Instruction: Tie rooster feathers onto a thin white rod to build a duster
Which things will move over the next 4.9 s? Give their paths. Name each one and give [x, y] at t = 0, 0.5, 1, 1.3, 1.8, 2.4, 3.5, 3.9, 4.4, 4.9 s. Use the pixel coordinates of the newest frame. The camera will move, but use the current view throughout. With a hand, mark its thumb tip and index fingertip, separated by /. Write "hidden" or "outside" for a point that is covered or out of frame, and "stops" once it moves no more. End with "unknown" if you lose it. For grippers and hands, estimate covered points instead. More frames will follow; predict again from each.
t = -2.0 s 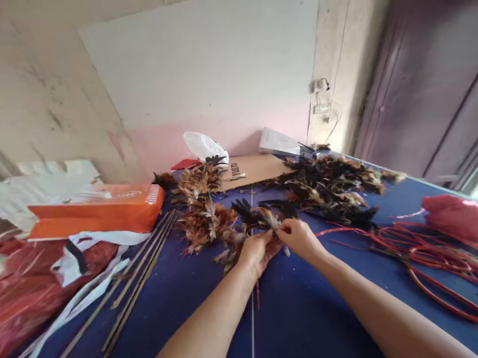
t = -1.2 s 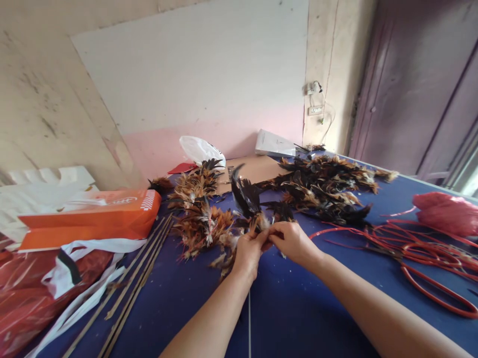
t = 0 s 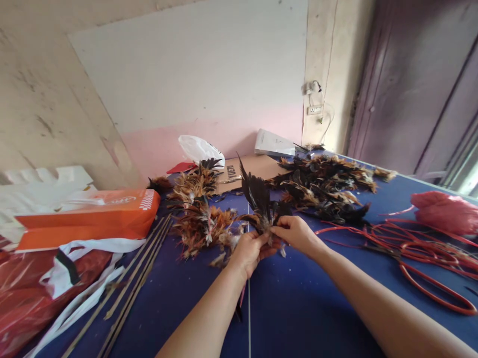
bunch of long black rooster feathers: [258, 200] [256, 200] [259, 195] [266, 194] [267, 195] [265, 197] [278, 199] [256, 195] [256, 198] [260, 191]
left hand: [273, 232]/[275, 233] [272, 231]/[273, 234] [270, 229]/[269, 233] [272, 231]/[272, 236] [276, 235]/[277, 238] [273, 233]/[275, 237] [280, 237]/[286, 241] [270, 226]/[272, 229] [269, 228]/[268, 232] [271, 227]/[275, 229]
right hand: [272, 228]/[278, 236] [275, 236]/[281, 242] [275, 218]/[278, 218] [277, 215]/[280, 214] [276, 215]/[279, 218] [272, 229]/[274, 235] [273, 228]/[283, 234] [271, 228]/[268, 220] [271, 239]/[266, 216] [270, 228]/[267, 228]

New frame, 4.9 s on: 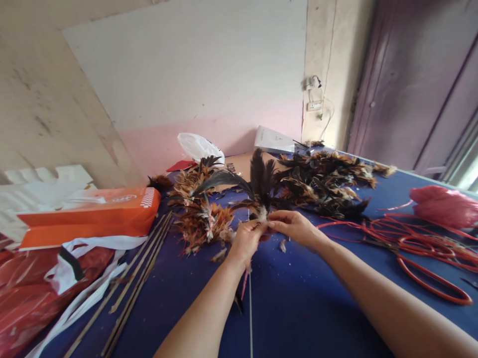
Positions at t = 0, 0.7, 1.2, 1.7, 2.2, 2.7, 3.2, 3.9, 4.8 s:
bunch of long black rooster feathers: [260, 187] [218, 181] [222, 188] [227, 186] [245, 190] [248, 191] [245, 197] [246, 197] [248, 190]
short red plastic twine strip: [244, 283] [244, 283] [240, 284] [263, 229] [257, 224] [260, 224] [256, 224] [256, 225] [256, 242]
left hand: [271, 222]/[275, 224] [236, 214]/[238, 214] [238, 221]/[241, 221] [244, 224]/[247, 224] [256, 231]/[260, 233] stops
right hand: [270, 223]/[267, 223] [256, 262]/[249, 264] [249, 279]/[252, 284] [269, 218]/[272, 223] [262, 226]/[267, 231] [267, 221]/[271, 227] [264, 227]/[265, 231] stops

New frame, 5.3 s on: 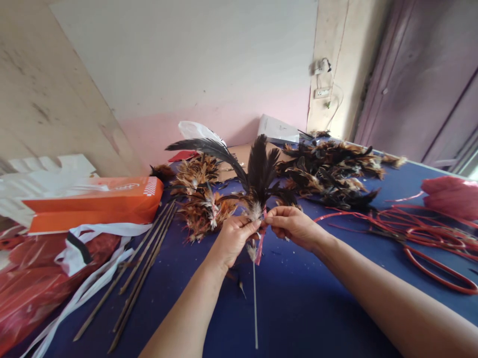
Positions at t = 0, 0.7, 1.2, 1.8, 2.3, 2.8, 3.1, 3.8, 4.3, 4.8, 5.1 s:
bunch of long black rooster feathers: [258, 177] [257, 176] [259, 175] [257, 174] [253, 174] [254, 175] [255, 175] [247, 172] [248, 173] [254, 174] [259, 176]
short red plastic twine strip: [262, 234] [269, 221] [265, 220] [268, 216] [269, 211] [267, 210] [269, 221] [260, 218] [261, 219] [265, 216] [265, 220]

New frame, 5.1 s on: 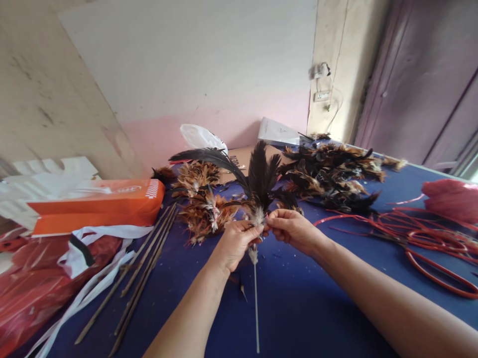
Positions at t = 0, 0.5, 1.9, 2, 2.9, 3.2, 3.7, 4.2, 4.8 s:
bunch of long black rooster feathers: [260, 179] [255, 178] [258, 179] [255, 178] [259, 181] [254, 178] [255, 179] [250, 179] [258, 180]
right hand: [268, 219]/[273, 223] [269, 223]/[272, 226] [268, 223]/[271, 227] [269, 223]/[272, 227] [271, 227]/[267, 228] [269, 224]/[270, 227] [268, 229]/[266, 230] [269, 224]/[269, 228] [266, 223]/[268, 226]

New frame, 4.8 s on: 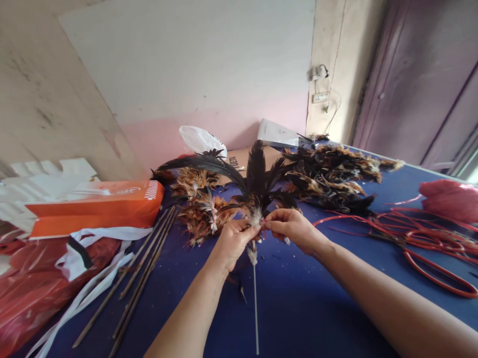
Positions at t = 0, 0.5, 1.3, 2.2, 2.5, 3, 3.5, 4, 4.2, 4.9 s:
bunch of long black rooster feathers: [257, 181] [255, 181] [188, 179] [247, 180] [247, 183] [240, 182] [255, 187] [279, 195] [283, 197] [309, 234]
short red plastic twine strip: [262, 224] [263, 225] [249, 217] [276, 261] [258, 284] stops
left hand: [263, 226]/[265, 226] [261, 226]/[263, 226] [214, 207]/[212, 203] [256, 222]/[259, 220] [257, 223]/[259, 223] [253, 219]/[257, 220] [262, 226]/[262, 232] [267, 230]/[262, 241] [267, 234]/[263, 245] [270, 246]/[275, 245]
right hand: [265, 224]/[268, 227] [267, 224]/[270, 229] [294, 240]/[291, 244] [262, 226]/[268, 230] [273, 217]/[275, 219] [271, 221]/[274, 225] [271, 229]/[268, 232] [270, 230]/[268, 234] [269, 235]/[269, 238] [277, 232]/[273, 236]

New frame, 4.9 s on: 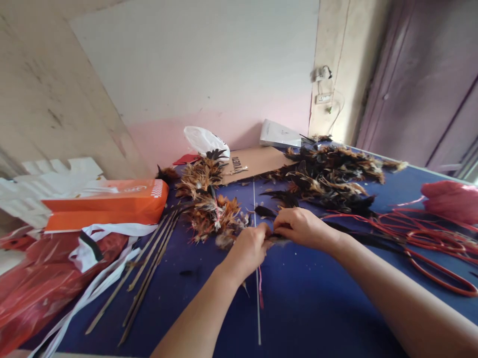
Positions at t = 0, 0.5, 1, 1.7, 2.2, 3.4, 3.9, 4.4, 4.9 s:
bunch of long black rooster feathers: [310, 232] [282, 179] [316, 223] [281, 183] [283, 194] [284, 203] [283, 208] [289, 206] [289, 205]
left hand: [272, 242]/[276, 242] [261, 219]/[254, 219] [272, 235]/[273, 237] [257, 219]/[257, 218] [270, 226]/[269, 227] [274, 245]/[269, 254] [258, 221]/[258, 224] [265, 237]/[265, 227] [266, 221]/[269, 222]
right hand: [278, 229]/[275, 233] [277, 223]/[277, 228] [275, 222]/[275, 230] [268, 222]/[265, 227] [272, 220]/[269, 223] [275, 225]/[274, 229] [271, 227]/[269, 232] [272, 215]/[274, 219] [273, 213]/[275, 218]

